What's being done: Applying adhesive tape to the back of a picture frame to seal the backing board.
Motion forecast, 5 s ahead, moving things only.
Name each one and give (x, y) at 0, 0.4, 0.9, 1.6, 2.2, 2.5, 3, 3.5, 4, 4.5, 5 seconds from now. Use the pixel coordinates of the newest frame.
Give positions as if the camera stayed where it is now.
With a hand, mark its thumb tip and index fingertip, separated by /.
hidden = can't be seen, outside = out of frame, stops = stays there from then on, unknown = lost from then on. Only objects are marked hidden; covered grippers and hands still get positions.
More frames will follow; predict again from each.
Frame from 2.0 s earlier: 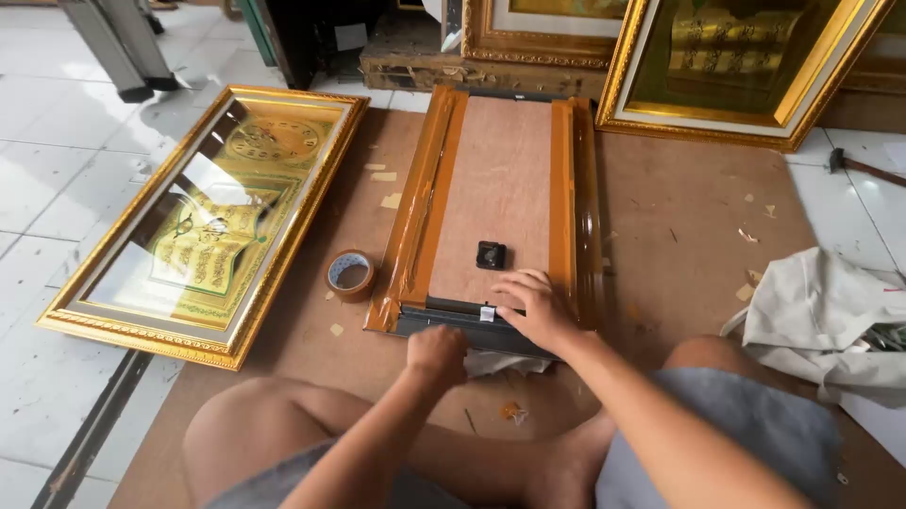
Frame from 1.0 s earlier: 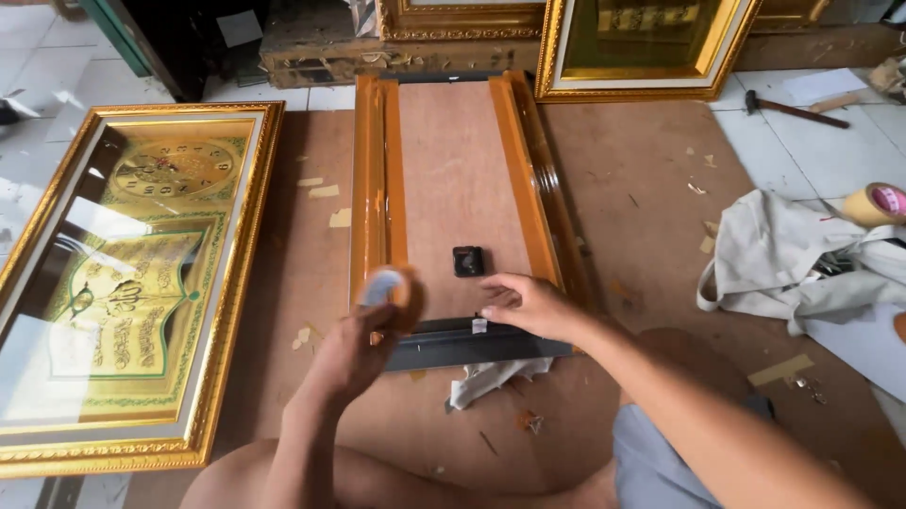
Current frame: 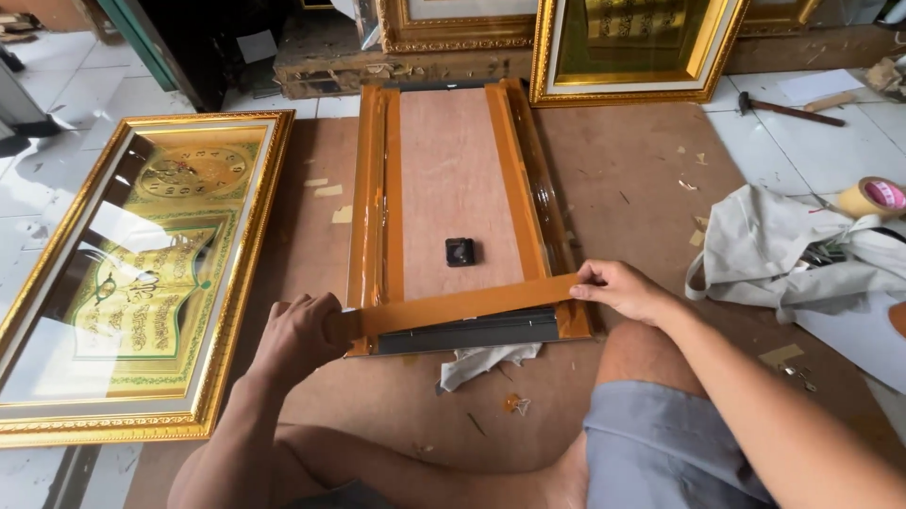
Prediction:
left hand: (344, 347)/(333, 321) (356, 343)/(333, 340) (359, 338)/(325, 282) (363, 347)/(333, 294) (363, 351)/(335, 301) (365, 350)/(336, 301) (366, 350)/(338, 301) (366, 348)/(339, 301) (365, 347)/(338, 300) (363, 349)/(339, 297) (360, 350)/(337, 293)
right hand: (572, 293)/(575, 289) (563, 301)/(562, 262) (561, 310)/(563, 291) (564, 317)/(565, 297) (561, 318)/(565, 301) (560, 313)/(564, 298) (565, 317)/(569, 301) (566, 310)/(567, 301) (560, 301)/(558, 292) (558, 304)/(560, 296) (548, 310)/(560, 304)

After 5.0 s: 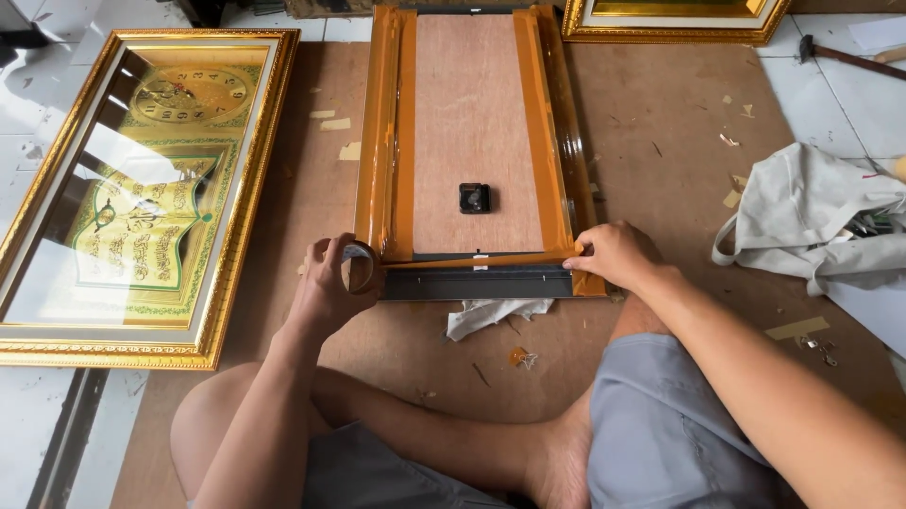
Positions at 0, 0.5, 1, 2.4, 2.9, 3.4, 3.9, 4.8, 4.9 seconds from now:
brown packing tape roll: (357, 266) (337, 256) (332, 246) (332, 244) (334, 244) (333, 245) (333, 247) stops
small white rag: (491, 314) (491, 314) (491, 314) (491, 314) (514, 336) (506, 399) (502, 384) stops
grey cutter blade: hidden hidden hidden hidden (455, 322) (455, 322) (428, 313) (376, 295) (372, 295)
left hand: (374, 295)/(352, 234) (364, 284)/(323, 230) (357, 270)/(314, 220) (355, 265)/(312, 222) (352, 276)/(314, 224) (354, 276)/(312, 226) (356, 280)/(314, 222) (349, 284)/(315, 230) (352, 287)/(315, 230)
right hand: (572, 266)/(585, 261) (577, 267)/(584, 257) (574, 270)/(584, 264) (404, 264)/(371, 233) (499, 331)/(502, 341) (460, 381)/(456, 377) (450, 332)/(446, 314) (386, 301)/(387, 296) (383, 295)/(382, 297)

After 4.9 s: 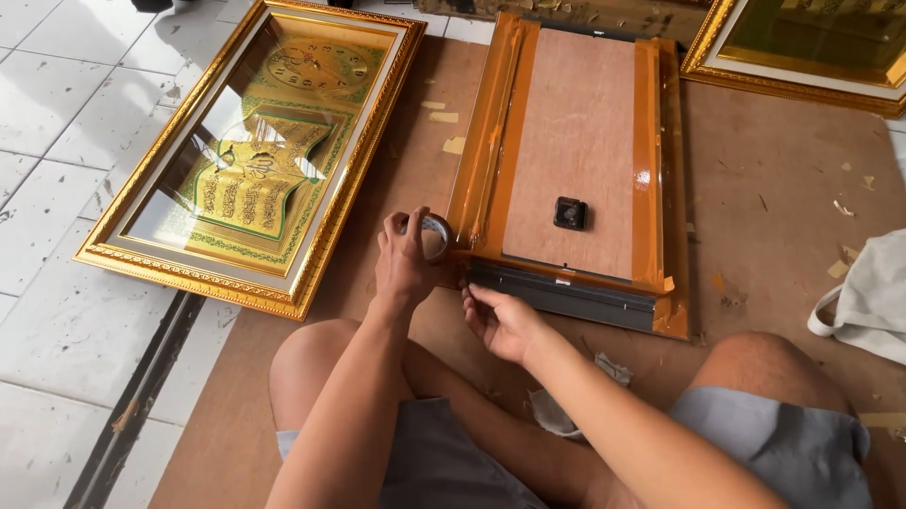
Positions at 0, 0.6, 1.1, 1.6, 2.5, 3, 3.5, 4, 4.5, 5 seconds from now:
brown packing tape roll: (433, 236) (434, 238) (429, 241) (403, 244) (386, 260) stops
grey cutter blade: (466, 283) (464, 280) (462, 272) (492, 288) (496, 295) (494, 303) (495, 343) stops
left hand: (445, 271)/(423, 210) (450, 270)/(425, 211) (449, 268)/(419, 212) (426, 266)/(404, 221) (466, 249)/(464, 243) (465, 248)/(464, 252) (478, 247)/(465, 251) (490, 239)/(469, 252) stops
right hand: (471, 285)/(469, 287) (470, 285)/(467, 285) (470, 277)/(467, 272) (512, 297)/(502, 289) (517, 297)/(504, 290) (515, 301)/(504, 294) (551, 301)/(537, 290) (686, 273)/(684, 272) (675, 285)/(671, 279) (657, 278)/(669, 285)

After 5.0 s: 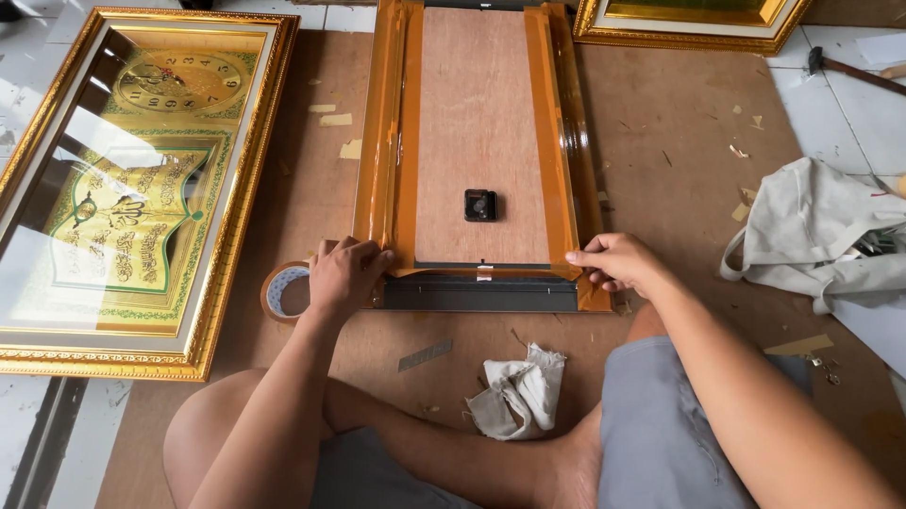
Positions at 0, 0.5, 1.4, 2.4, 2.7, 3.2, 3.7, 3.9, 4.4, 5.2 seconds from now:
small white rag: (517, 393) (517, 393) (517, 393) (551, 323) (485, 277) (439, 266) (551, 278) (474, 266) (472, 303) (452, 309)
left hand: (390, 252)/(376, 268) (378, 267)/(389, 257) (393, 263)/(384, 252) (387, 279)/(379, 249) (385, 281)/(380, 253) (379, 282)/(376, 252) (383, 266)/(380, 258) (383, 268)/(381, 259) (373, 278)/(375, 252) (384, 291)/(386, 256)
right hand: (570, 259)/(584, 262) (588, 281)/(590, 250) (570, 261)/(584, 250) (561, 297)/(553, 273) (484, 300)/(468, 270) (445, 289)/(435, 262) (550, 299)/(537, 264) (482, 293)/(467, 256) (438, 270)/(427, 255) (401, 268)/(410, 275)

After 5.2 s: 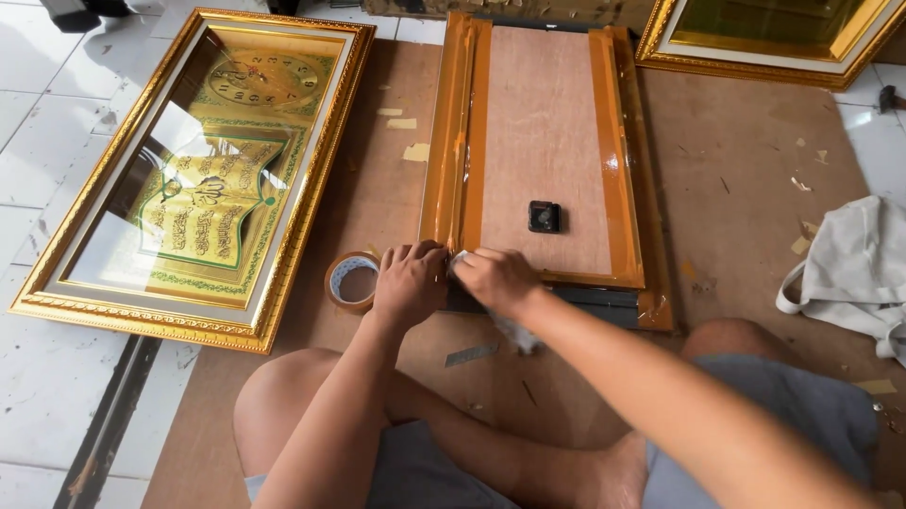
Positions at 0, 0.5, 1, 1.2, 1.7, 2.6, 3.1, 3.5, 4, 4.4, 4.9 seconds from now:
brown packing tape roll: (354, 281) (354, 281) (354, 281) (314, 312) (506, 268) (549, 258) (434, 242) (413, 248) (423, 242) stops
small white rag: (503, 311) (598, 327) (603, 353) (572, 373) (602, 368) stops
left hand: (441, 286)/(445, 253) (445, 294)/(438, 246) (407, 307)/(358, 261) (365, 330)/(321, 290) (508, 293)/(501, 279) (553, 306)/(561, 265) (437, 267)/(450, 233) (434, 249)/(409, 232) (451, 251)/(414, 218) stops
right hand: (460, 265)/(468, 272) (594, 290)/(588, 278) (584, 368)/(576, 342) (545, 357)/(557, 355) (548, 292)/(551, 248) (568, 278)/(572, 268) (650, 237)/(653, 239) (647, 274)/(656, 263) (652, 270)/(669, 257) (650, 273)/(667, 258) (640, 271)/(666, 259)

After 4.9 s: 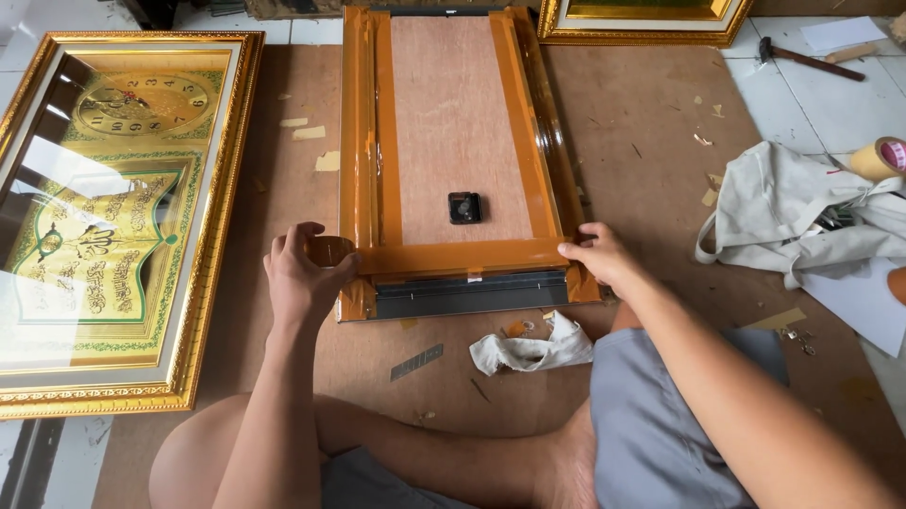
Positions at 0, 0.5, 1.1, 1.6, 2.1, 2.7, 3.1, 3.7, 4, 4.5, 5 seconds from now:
small white rag: (531, 348) (531, 348) (531, 348) (531, 348) (505, 354) (497, 293) (559, 324) (541, 328) (459, 306) (565, 322) (444, 310)
left hand: (363, 261)/(319, 231) (358, 262)/(316, 231) (357, 257)/(317, 235) (344, 252)/(318, 233) (348, 253)/(319, 232) (350, 251)/(319, 231) (351, 252)/(321, 232) (347, 251)/(304, 227) (350, 252)/(306, 229) (351, 250)/(306, 228) (346, 246)/(309, 233)
right hand: (560, 247)/(584, 231) (567, 270)/(584, 247) (570, 249)/(569, 255) (561, 258)/(573, 229) (493, 355)/(475, 346) (482, 283)/(466, 262) (561, 275)/(548, 240) (518, 276)/(505, 251) (401, 294)/(392, 276) (570, 270)/(554, 245) (416, 296)/(388, 260)

